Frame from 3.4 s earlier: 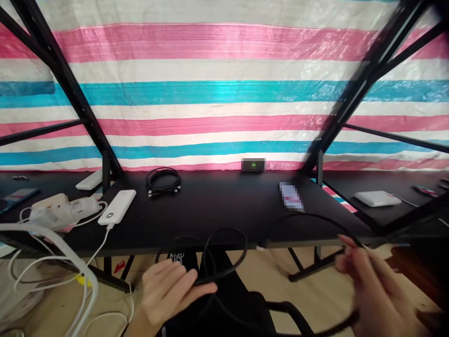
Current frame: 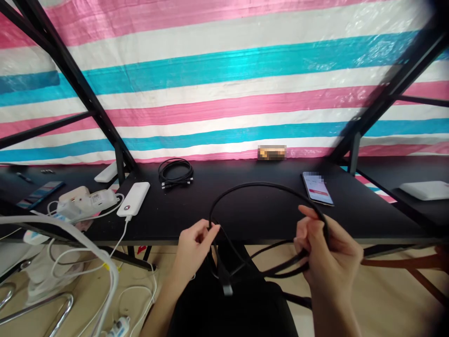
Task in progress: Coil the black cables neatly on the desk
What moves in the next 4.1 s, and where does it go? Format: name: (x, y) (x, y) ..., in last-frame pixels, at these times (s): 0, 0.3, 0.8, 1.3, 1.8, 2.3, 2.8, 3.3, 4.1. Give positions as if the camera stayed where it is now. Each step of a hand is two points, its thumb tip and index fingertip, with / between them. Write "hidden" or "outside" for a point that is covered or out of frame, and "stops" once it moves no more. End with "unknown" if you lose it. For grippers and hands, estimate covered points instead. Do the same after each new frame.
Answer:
black cable with silver plugs: (267, 234) (266, 223) (255, 225) (256, 229) (218, 250) (196, 227) (236, 225) (248, 212) (243, 216)
left hand: (215, 225)/(214, 230) (211, 223)/(215, 223) (144, 219)/(152, 219) (148, 220)/(149, 216) (171, 224)/(170, 220) (129, 226)/(148, 227) (198, 215)/(203, 208) (178, 209)/(178, 227) (226, 223)/(235, 225)
right hand: (309, 219)/(297, 208) (309, 222)/(298, 212) (362, 210)/(364, 221) (373, 213)/(369, 229) (271, 235)/(268, 227) (237, 275)/(233, 278) (286, 207)/(278, 211) (329, 205)/(317, 204) (278, 220)/(262, 219)

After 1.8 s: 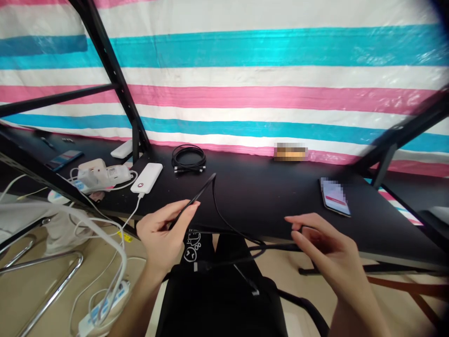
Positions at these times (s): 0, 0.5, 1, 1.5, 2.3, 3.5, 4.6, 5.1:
black cable with silver plugs: (235, 239) (216, 213) (254, 219) (267, 208) (266, 210) (233, 215) (242, 224) (271, 226)
left hand: (191, 206)/(190, 202) (158, 201)/(173, 205) (216, 202)/(221, 196) (195, 193)/(193, 211) (248, 214)/(255, 218) (210, 220)/(207, 230) (196, 195)/(199, 189) (247, 229)/(246, 215)
right hand: (292, 234)/(288, 225) (251, 265)/(245, 268) (311, 208)/(299, 212) (360, 214)/(343, 211) (304, 220)/(287, 217) (256, 213)/(259, 190) (295, 215)/(282, 217) (302, 219)/(294, 218)

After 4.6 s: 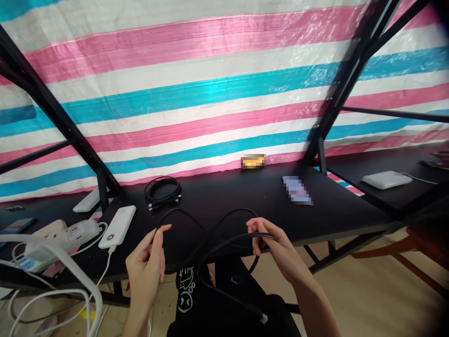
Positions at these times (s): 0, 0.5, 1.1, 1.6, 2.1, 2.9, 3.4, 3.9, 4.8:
black cable with silver plugs: (214, 248) (241, 240) (235, 233) (224, 255) (215, 256) (234, 239) (222, 250) (229, 239) (209, 206)
left hand: (163, 233)/(168, 225) (220, 252)/(220, 237) (251, 266)/(259, 265) (208, 243)/(179, 213) (192, 253)/(193, 247) (192, 239)/(176, 222) (196, 236)/(190, 268) (198, 220)/(204, 240) (207, 188)/(203, 195)
right hand: (256, 224)/(248, 228) (263, 225)/(260, 226) (239, 241)/(235, 236) (240, 275)/(228, 281) (241, 237)/(240, 214) (257, 239)/(255, 237) (238, 229)/(239, 216) unknown

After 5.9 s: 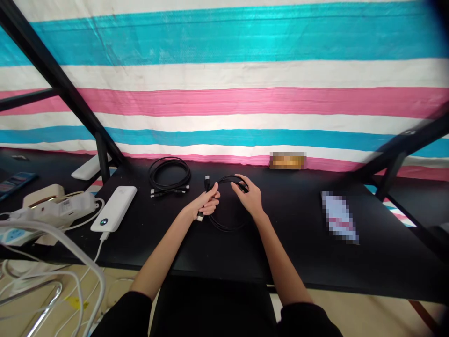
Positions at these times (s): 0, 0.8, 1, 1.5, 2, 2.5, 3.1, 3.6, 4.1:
black cable with silver plugs: (228, 203) (230, 211) (230, 212) (227, 207) (220, 184) (232, 185) (233, 187) (231, 188) (230, 201)
left hand: (218, 182)/(216, 198) (220, 189)/(221, 192) (223, 195)/(220, 193) (217, 187)/(209, 192) (201, 181)/(205, 187) (226, 192)/(230, 203) (233, 201)/(234, 207) (214, 183)/(209, 182) (217, 180)/(214, 183)
right hand: (234, 183)/(236, 175) (234, 187)/(232, 184) (233, 188)/(232, 185) (232, 191)/(231, 187) (228, 190)/(232, 182) (245, 183)/(247, 178) (252, 181)/(256, 174) (246, 189)/(248, 181) (243, 192)/(236, 180)

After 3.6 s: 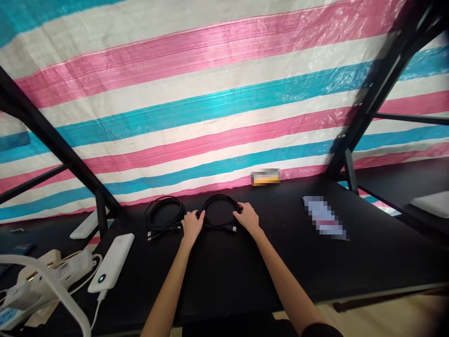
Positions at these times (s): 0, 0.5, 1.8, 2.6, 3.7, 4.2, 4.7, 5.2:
black cable with silver plugs: (220, 213) (221, 226) (223, 237) (215, 225) (222, 215) (219, 206) (217, 202) (217, 202)
left hand: (205, 212)/(201, 213) (206, 209)/(205, 213) (209, 208)/(215, 220) (200, 206)/(201, 207) (225, 234)/(225, 229) (219, 222)/(223, 215) (220, 216)/(222, 206) (181, 216)/(181, 211)
right hand: (235, 211)/(236, 204) (233, 215)/(225, 205) (224, 210)/(220, 208) (227, 215)/(224, 212) (238, 205)/(235, 202) (243, 200)/(242, 195) (240, 200)/(239, 195) (236, 202)/(236, 198)

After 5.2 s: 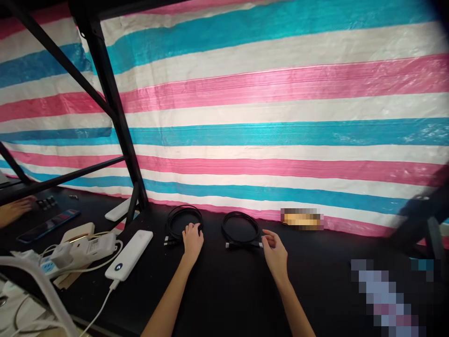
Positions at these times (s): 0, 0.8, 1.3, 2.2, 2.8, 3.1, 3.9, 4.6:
black cable with silver plugs: (183, 224) (182, 220) (168, 213) (234, 248) (234, 258) (235, 250) (221, 243) (230, 246)
left hand: (199, 230)/(200, 225) (191, 222)/(193, 219) (176, 222)/(173, 217) (238, 264)/(239, 248) (217, 230)/(217, 229) (207, 225)/(207, 225) (180, 221)/(186, 229) (216, 229)/(207, 235)
right hand: (264, 236)/(264, 232) (261, 238)/(259, 236) (260, 239)/(258, 237) (248, 240)/(245, 228) (245, 244)/(240, 237) (258, 235)/(250, 231) (259, 236)/(255, 229) (257, 236)/(251, 228)

